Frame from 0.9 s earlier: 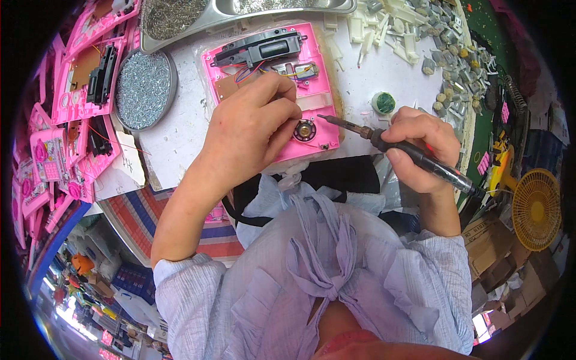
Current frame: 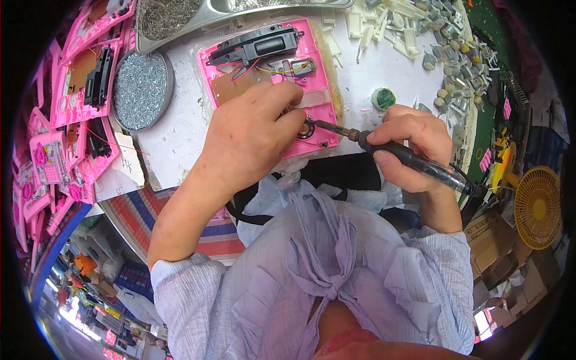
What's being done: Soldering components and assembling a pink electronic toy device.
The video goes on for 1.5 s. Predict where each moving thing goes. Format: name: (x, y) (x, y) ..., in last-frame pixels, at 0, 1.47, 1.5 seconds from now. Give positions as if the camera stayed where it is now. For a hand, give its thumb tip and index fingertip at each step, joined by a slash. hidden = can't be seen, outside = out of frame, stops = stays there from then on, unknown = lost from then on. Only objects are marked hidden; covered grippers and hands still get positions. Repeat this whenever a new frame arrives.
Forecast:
left hand: (285, 129)/(300, 115) (268, 126)/(280, 108) (264, 127)/(274, 108)
right hand: (375, 153)/(373, 137) (511, 115)/(509, 107) (507, 118)/(505, 111)

